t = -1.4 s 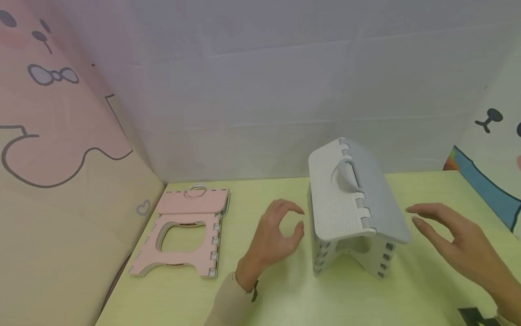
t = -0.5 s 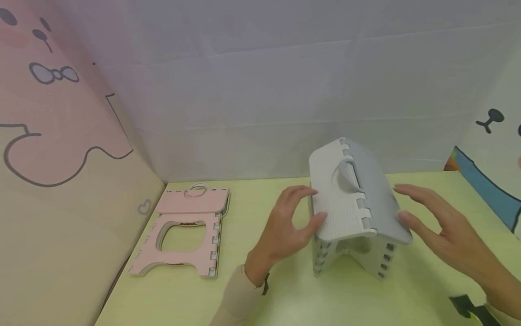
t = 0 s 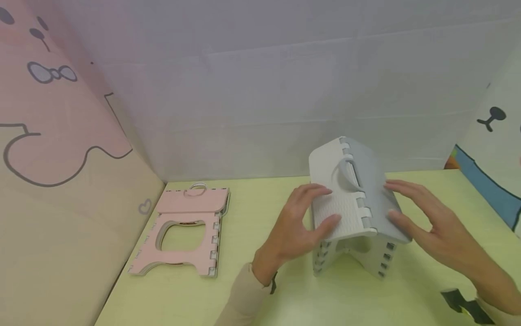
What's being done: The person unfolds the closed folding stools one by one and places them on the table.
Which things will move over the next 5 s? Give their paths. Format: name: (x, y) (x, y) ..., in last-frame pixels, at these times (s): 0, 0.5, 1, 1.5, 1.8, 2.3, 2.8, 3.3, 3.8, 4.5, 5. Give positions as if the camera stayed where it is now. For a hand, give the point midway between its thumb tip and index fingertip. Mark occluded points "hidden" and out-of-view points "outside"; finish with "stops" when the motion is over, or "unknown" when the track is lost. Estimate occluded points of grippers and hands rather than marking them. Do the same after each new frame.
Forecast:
left hand: (332, 207) (340, 211) stops
right hand: (388, 201) (378, 204) (374, 203) (374, 204) (373, 204) (373, 205) (372, 205) (369, 207) stops

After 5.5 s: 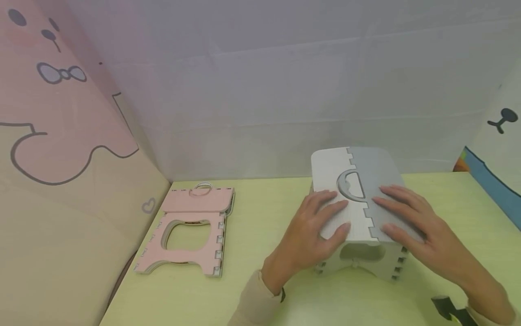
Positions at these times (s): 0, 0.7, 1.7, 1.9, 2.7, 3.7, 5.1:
grey and white folding stool: (363, 209) (362, 209) (362, 209) (362, 209) (363, 209) (363, 209) (380, 205)
left hand: (344, 215) (322, 209) (310, 215) (309, 219) (316, 233) (325, 246) (340, 239)
right hand: (380, 214) (402, 212) (411, 225) (408, 230) (395, 243) (394, 244) (411, 244)

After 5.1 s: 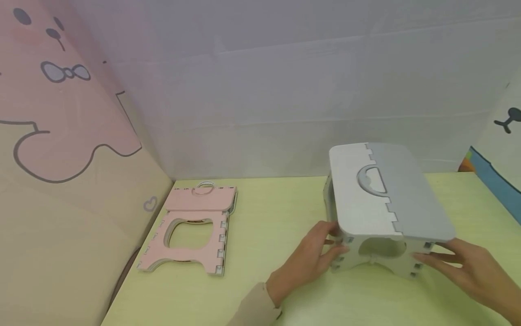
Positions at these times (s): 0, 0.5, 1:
grey and white folding stool: (383, 206) (390, 205) (399, 204)
left hand: (344, 239) (351, 238) (359, 236)
right hand: (415, 244) (420, 245) (431, 239)

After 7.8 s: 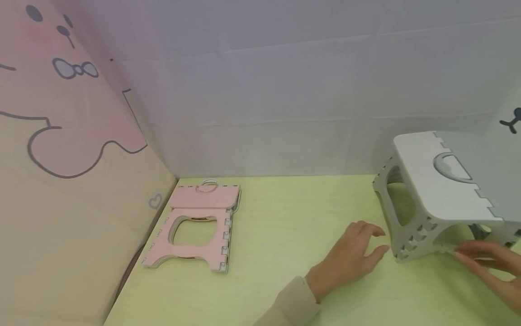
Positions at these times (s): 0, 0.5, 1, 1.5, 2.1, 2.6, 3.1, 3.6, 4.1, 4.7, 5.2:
left hand: (384, 241) (372, 241) (361, 241) (349, 240) (339, 239) (326, 235) (315, 233) (303, 233) (291, 229) (281, 226) (273, 224)
right hand: (458, 251) (436, 255) (421, 259) (404, 257) (389, 254) (379, 250) (371, 244) (360, 237) (352, 232) (342, 226) (334, 228)

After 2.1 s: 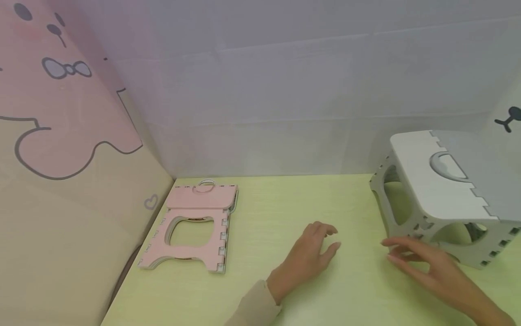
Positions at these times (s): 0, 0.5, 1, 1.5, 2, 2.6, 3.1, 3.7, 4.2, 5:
left hand: (336, 239) (324, 235) (312, 233) (301, 233) (289, 229) (279, 226) (270, 224) (260, 223) (249, 223) (228, 219)
right hand: (386, 253) (376, 249) (368, 244) (357, 237) (349, 232) (339, 226) (331, 228) (322, 228) (309, 228) (294, 227)

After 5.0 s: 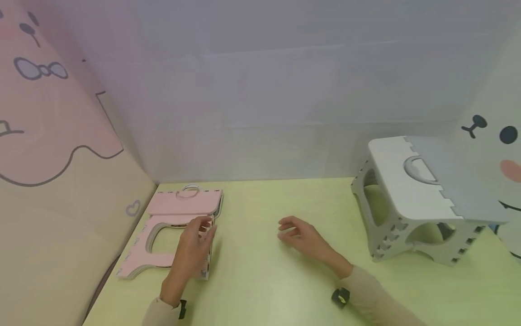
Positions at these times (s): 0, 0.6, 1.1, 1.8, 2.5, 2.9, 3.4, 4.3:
left hand: (212, 224) (198, 224) (189, 223) (173, 225) (159, 230) (154, 232) (147, 234) (141, 239)
right hand: (279, 230) (267, 233) (257, 234) (241, 239) (229, 241) (224, 242) (218, 246) (209, 251)

